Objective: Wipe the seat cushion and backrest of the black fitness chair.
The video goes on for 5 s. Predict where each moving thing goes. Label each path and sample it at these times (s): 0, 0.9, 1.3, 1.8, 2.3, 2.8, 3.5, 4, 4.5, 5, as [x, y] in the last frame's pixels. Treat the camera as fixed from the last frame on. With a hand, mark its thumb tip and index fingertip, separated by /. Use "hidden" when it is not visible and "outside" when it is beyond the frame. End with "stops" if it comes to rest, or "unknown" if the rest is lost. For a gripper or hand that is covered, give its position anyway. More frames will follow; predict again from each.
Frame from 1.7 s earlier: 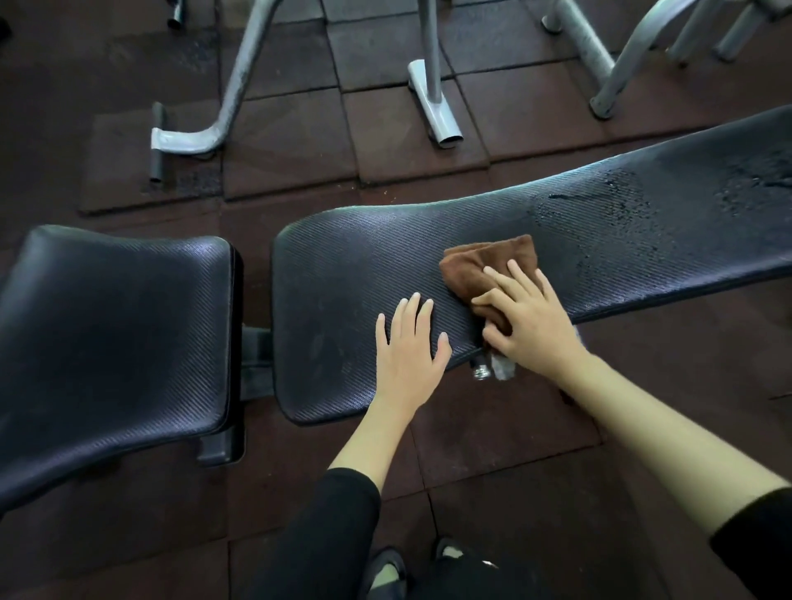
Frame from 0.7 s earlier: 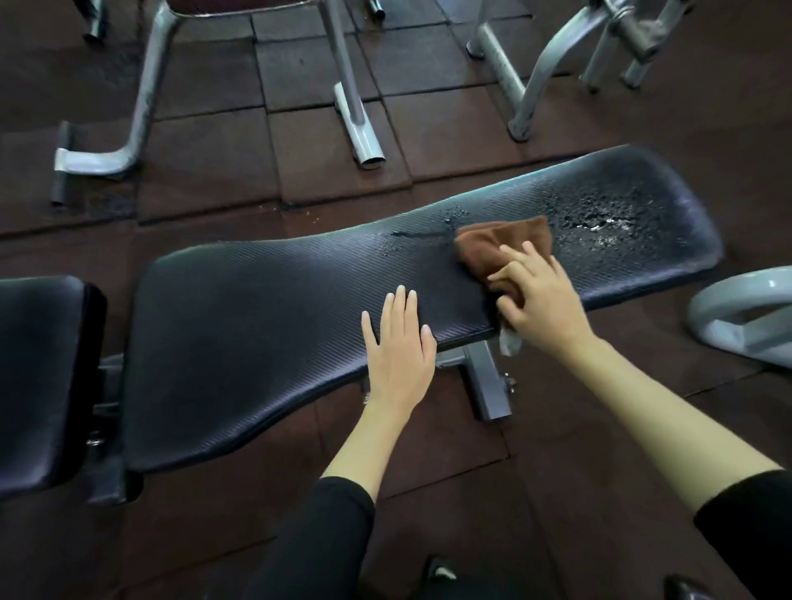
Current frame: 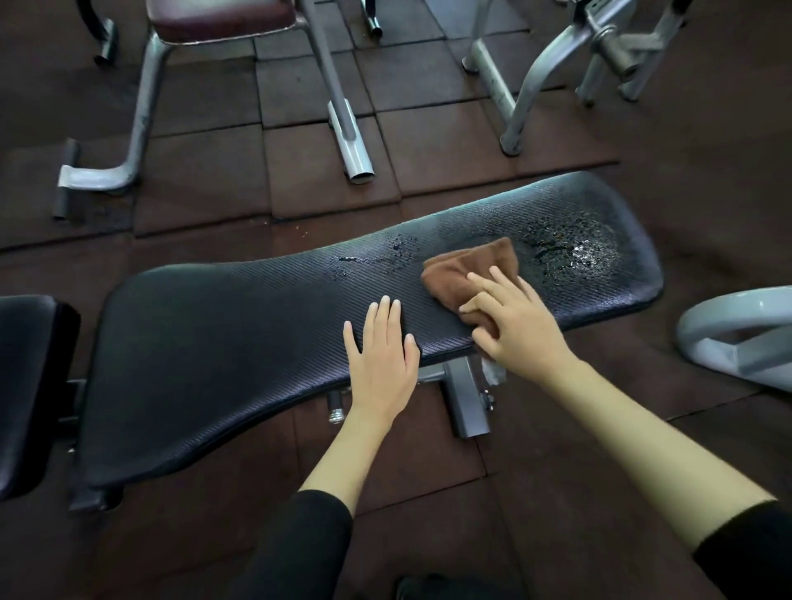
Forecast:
brown cleaning cloth: [468, 277] [521, 260] [534, 258] [581, 239] [587, 239] [563, 160] [560, 175] [481, 201] [498, 193] [417, 220]
left hand: [405, 334]/[392, 306] [468, 325]/[454, 293] [492, 321]/[475, 292] [541, 308]/[521, 277] [543, 298]/[523, 265] [540, 288]/[520, 253] [475, 299]/[455, 271] [445, 315]/[424, 289] [389, 324]/[371, 298] [360, 333]/[338, 311]
right hand: [480, 331]/[469, 316] [506, 309]/[500, 274] [538, 312]/[521, 282] [601, 291]/[572, 266] [620, 289]/[584, 267] [566, 193]/[538, 175] [534, 219]/[532, 188] [475, 253]/[466, 216] [466, 238]/[473, 206] [410, 269]/[405, 237]

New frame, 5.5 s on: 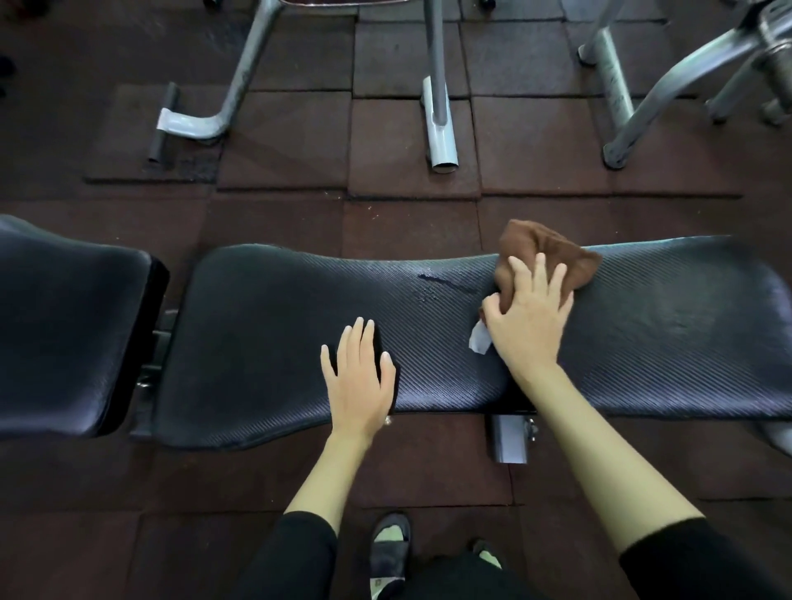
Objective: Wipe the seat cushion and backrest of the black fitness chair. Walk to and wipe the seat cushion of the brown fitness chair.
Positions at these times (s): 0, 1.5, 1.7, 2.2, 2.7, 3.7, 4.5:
brown cleaning cloth: [540, 254] [407, 273] [435, 266] [417, 313] [376, 353] outside hidden
left hand: [382, 354]/[366, 325] [365, 355]/[354, 326] [368, 355]/[356, 325] [360, 356]/[349, 327] [309, 367]/[293, 334] outside outside
right hand: [494, 301]/[514, 263] [412, 322]/[402, 291] [422, 316]/[417, 281] [430, 348]/[406, 317] [367, 356]/[366, 320] outside unknown

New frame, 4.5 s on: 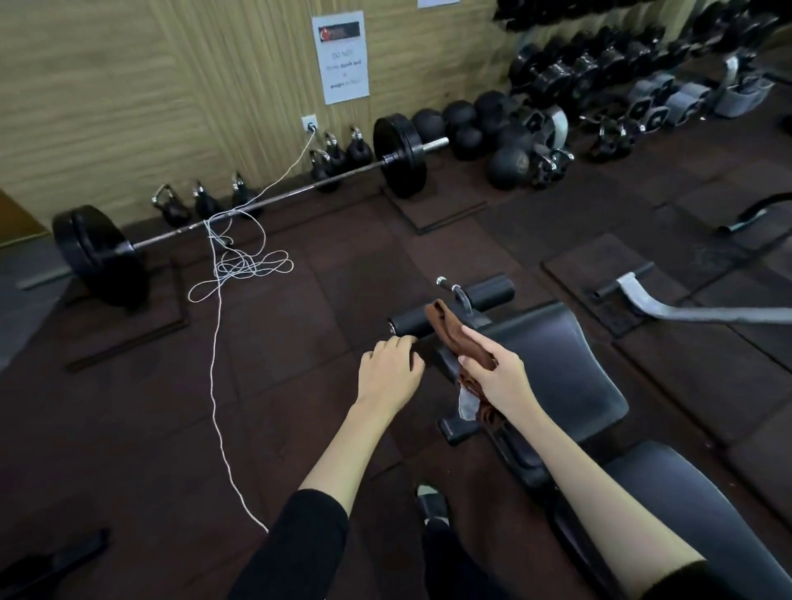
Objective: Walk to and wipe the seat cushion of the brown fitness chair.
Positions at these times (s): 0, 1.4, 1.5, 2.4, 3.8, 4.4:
brown cleaning cloth: [465, 350] [330, 132] [338, 124] [405, 80] [680, 98] outside
left hand: [414, 351]/[413, 337] [302, 136]/[303, 144] [312, 126]/[311, 134] [393, 81]/[396, 89] [678, 94]/[667, 104] outside
right hand: [469, 364]/[455, 326] [327, 136]/[332, 122] [334, 126]/[341, 115] [402, 82]/[413, 74] [676, 99]/[697, 93] outside

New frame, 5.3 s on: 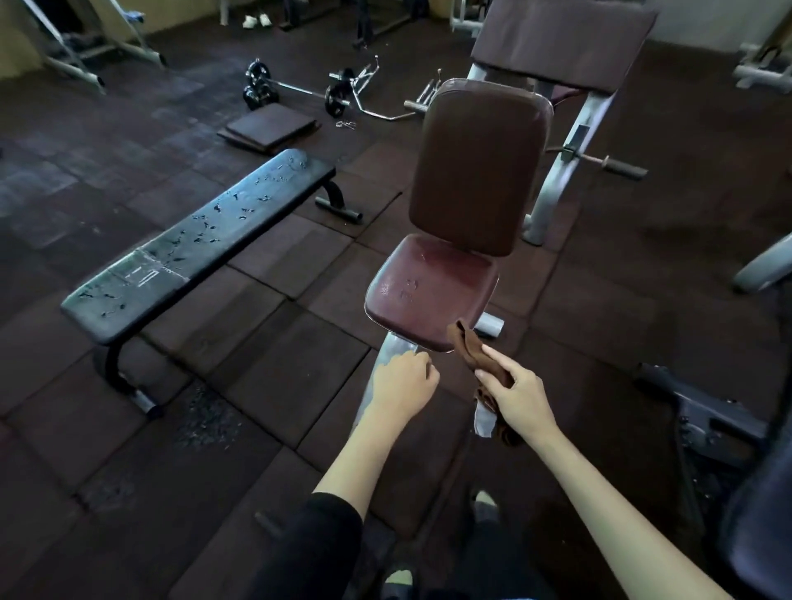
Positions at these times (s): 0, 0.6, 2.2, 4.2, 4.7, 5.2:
brown cleaning cloth: [485, 369] [493, 279] [441, 300] hidden [375, 285] [388, 289]
left hand: [429, 360]/[424, 363] [457, 307]/[449, 309] [434, 325]/[410, 325] unknown
right hand: [478, 375]/[479, 345] [494, 283]/[484, 268] [454, 321]/[437, 312] unknown

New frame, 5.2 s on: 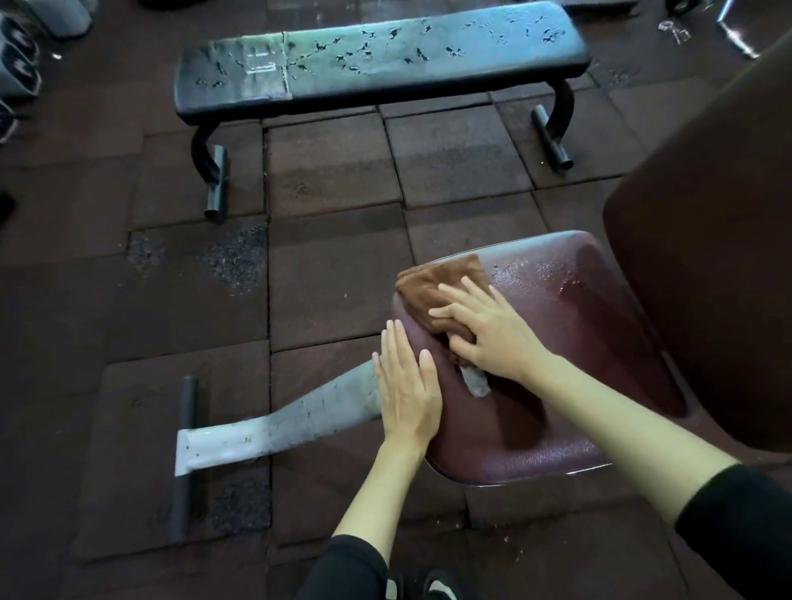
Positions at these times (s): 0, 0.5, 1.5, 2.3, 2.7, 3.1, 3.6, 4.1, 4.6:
brown cleaning cloth: [441, 292] [506, 283] [597, 306] [545, 277] [584, 315] [569, 248] [566, 340] [588, 373] [633, 354]
left hand: [420, 352]/[391, 321] [466, 337]/[444, 302] [494, 326]/[483, 295] [490, 326]/[474, 292] [483, 326]/[468, 293] [497, 329]/[478, 293] [502, 335]/[479, 298] [514, 371]/[505, 334] [514, 372]/[507, 335]
right hand: [454, 338]/[434, 314] [495, 329]/[488, 301] [581, 328]/[605, 296] [529, 314]/[529, 267] [560, 353]/[562, 311] [551, 273]/[557, 240] [560, 391]/[544, 347] [569, 427]/[560, 383] [625, 381]/[630, 347]

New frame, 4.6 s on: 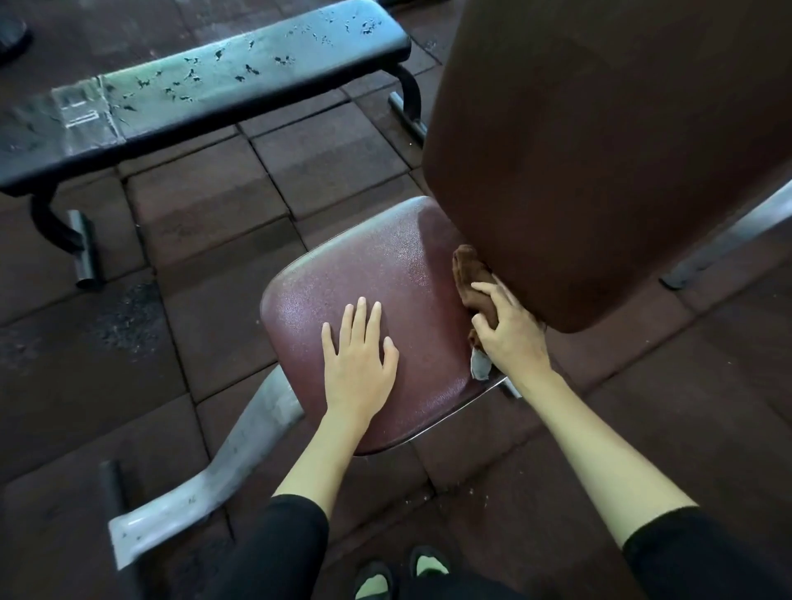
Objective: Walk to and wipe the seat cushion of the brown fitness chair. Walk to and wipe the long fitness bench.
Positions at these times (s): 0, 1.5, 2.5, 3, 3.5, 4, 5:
brown cleaning cloth: [476, 289] [310, 436] outside hidden outside outside outside
left hand: [384, 340]/[373, 308] [209, 461]/[198, 418] unknown
right hand: [477, 314]/[474, 284] [298, 450]/[277, 396] outside unknown

